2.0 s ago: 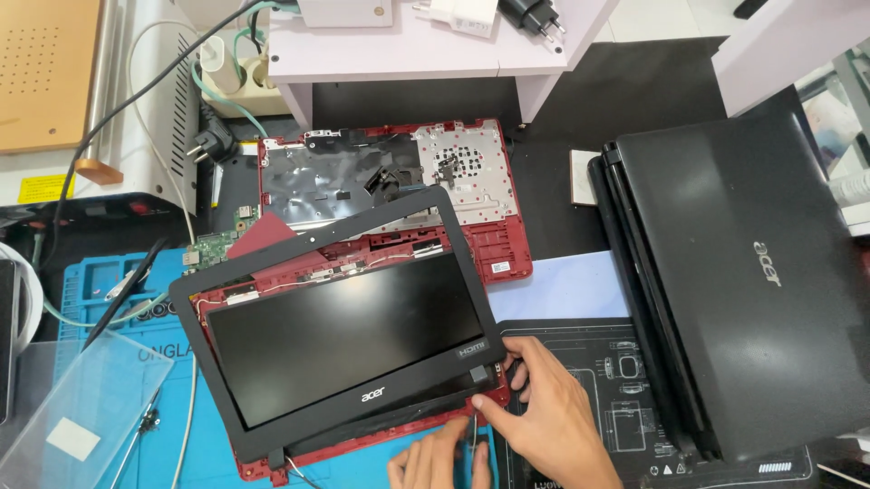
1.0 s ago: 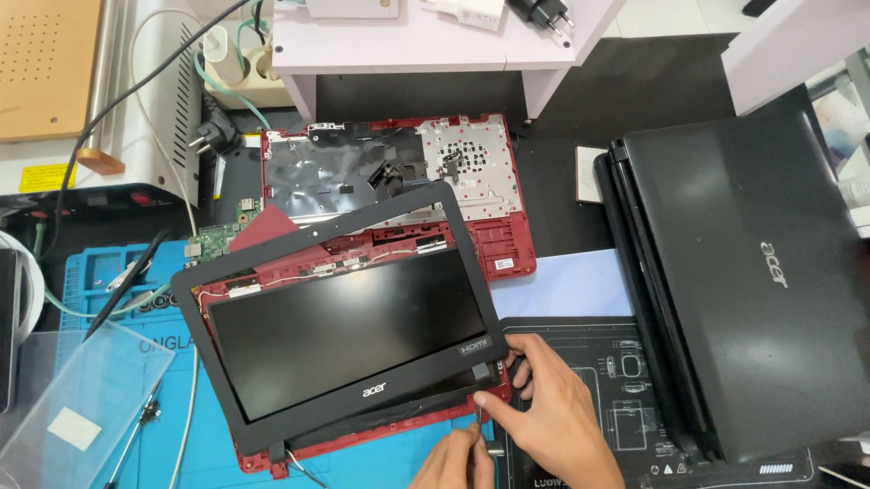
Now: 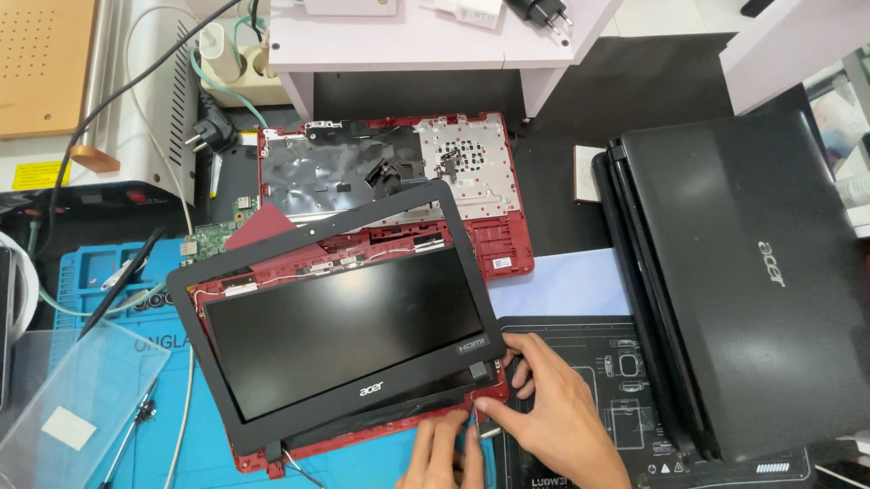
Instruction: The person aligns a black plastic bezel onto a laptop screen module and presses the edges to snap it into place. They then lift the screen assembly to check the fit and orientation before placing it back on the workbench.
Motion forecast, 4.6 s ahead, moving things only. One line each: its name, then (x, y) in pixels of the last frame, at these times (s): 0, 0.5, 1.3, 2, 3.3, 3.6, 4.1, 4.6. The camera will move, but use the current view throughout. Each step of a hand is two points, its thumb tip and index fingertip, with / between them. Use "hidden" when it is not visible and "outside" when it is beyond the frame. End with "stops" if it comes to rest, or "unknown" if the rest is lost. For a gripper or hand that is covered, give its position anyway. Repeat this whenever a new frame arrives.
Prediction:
left hand: (471, 432)/(461, 410) (470, 431)/(460, 408) (485, 436)/(478, 416) (479, 439)/(477, 422) (470, 438)/(466, 427) (466, 437)/(464, 424) (469, 432)/(459, 419) (470, 433)/(465, 417)

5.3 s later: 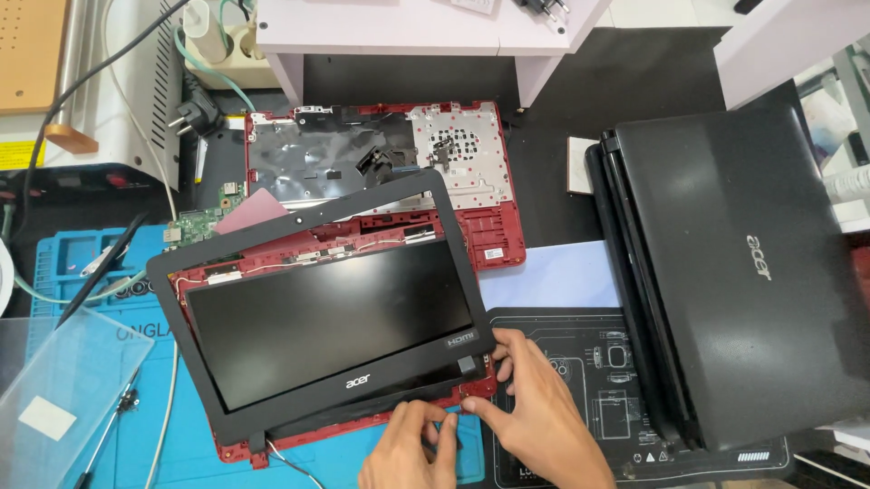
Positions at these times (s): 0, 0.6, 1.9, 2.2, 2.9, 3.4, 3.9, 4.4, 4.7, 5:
left hand: (454, 418)/(441, 420) (456, 424)/(446, 413) (437, 427)/(434, 408) (431, 417)/(426, 404) (431, 428)/(431, 411) (431, 410)/(421, 409) (436, 411)/(424, 424) (438, 411)/(418, 425) (440, 417)/(427, 413) (431, 416)/(427, 411)

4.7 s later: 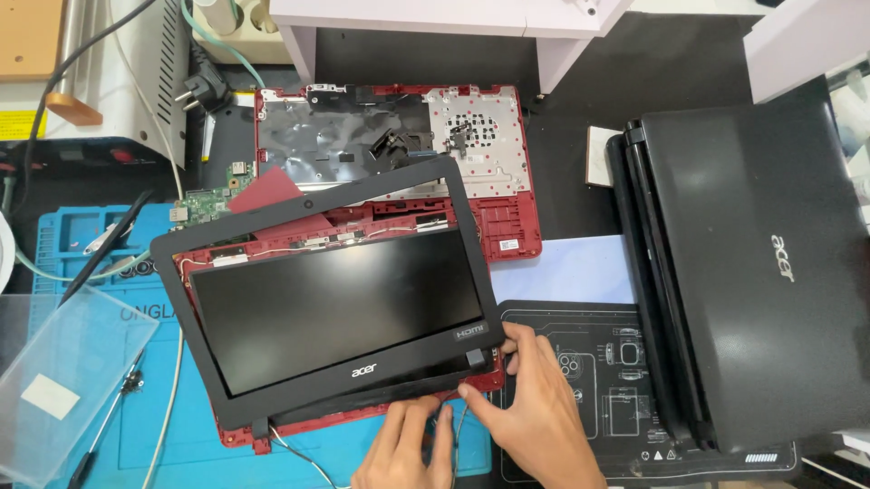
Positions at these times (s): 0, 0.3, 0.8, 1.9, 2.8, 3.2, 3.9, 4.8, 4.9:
left hand: (449, 408)/(436, 403) (441, 406)/(437, 401) (450, 410)/(450, 392) (439, 437)/(449, 394) (441, 416)/(438, 399) (441, 403)/(432, 402) (447, 400)/(437, 398) (420, 402)/(413, 398) (419, 409)/(413, 401)

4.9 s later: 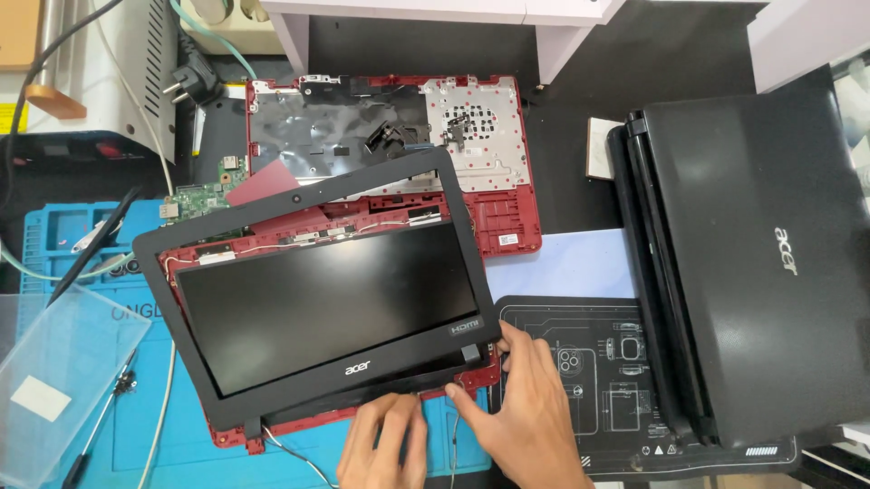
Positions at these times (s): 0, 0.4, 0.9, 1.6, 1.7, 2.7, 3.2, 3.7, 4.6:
black Acer screen bezel: (356, 367) (358, 368) (357, 365) (358, 365) (358, 367) (359, 363) (363, 365) (364, 369) (372, 397)
laptop screen module with red lid: (330, 315) (330, 315) (330, 315) (330, 315) (330, 315) (330, 315) (330, 315) (330, 315) (349, 320)
left hand: (416, 404)/(410, 396) (420, 408)/(412, 400) (415, 410)/(407, 407) (412, 426)/(404, 408) (416, 430)/(406, 406) (383, 423)/(365, 409) (250, 378)/(183, 355) (218, 377)/(173, 354) (233, 394)/(197, 373)
right hand: (451, 390)/(500, 316) (446, 392)/(500, 313) (444, 391)/(500, 316) (443, 392)/(501, 318) (443, 393)/(501, 319) (468, 381)/(495, 318) (495, 355)/(502, 305) (495, 342)/(503, 314) (498, 366)/(511, 349)

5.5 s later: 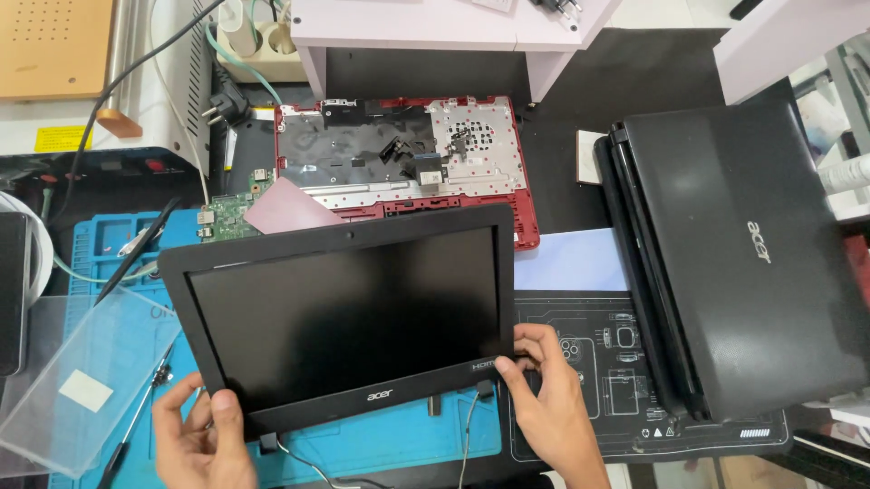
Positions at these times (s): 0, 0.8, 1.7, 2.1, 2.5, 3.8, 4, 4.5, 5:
black Acer screen bezel: (379, 394) (370, 368) (378, 374) (370, 356) (359, 329) (361, 341) stops
laptop screen module with red lid: (349, 318) (356, 288) (363, 299) (346, 298) stops
left hand: (228, 390)/(201, 378) (229, 345)/(210, 328) (240, 345)/(211, 333) (223, 315)/(195, 310) (222, 311)/(193, 306) (440, 401)/(441, 393) (449, 405)/(447, 398) (451, 396)/(446, 385) (445, 388)/(441, 372)
right hand: (499, 360)/(510, 336) (486, 347)/(481, 323) (505, 343)/(498, 292) (489, 336)/(502, 283) (476, 308)/(489, 263) (470, 364)/(466, 308) (469, 367)/(465, 307) stops

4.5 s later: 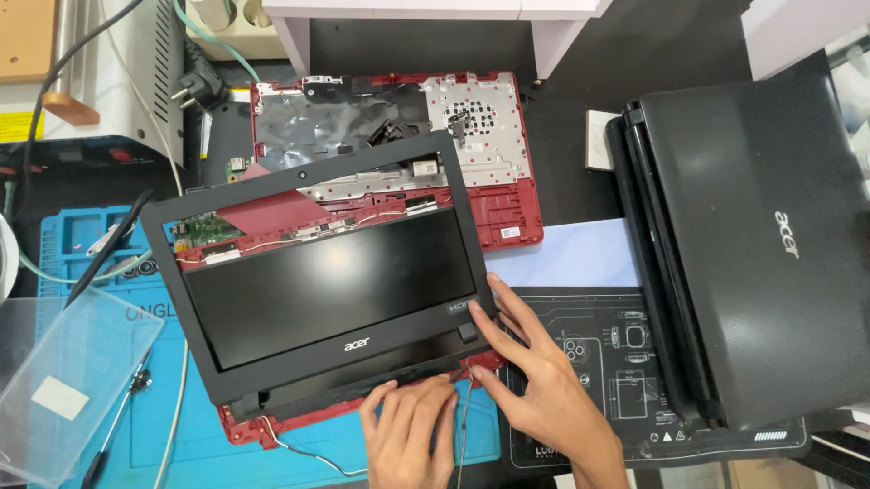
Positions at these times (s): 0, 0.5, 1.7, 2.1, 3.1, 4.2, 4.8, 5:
left hand: (453, 400)/(448, 390) (446, 391)/(442, 375) (431, 413)/(421, 397) (453, 405)/(436, 390) (448, 385)/(441, 381) stops

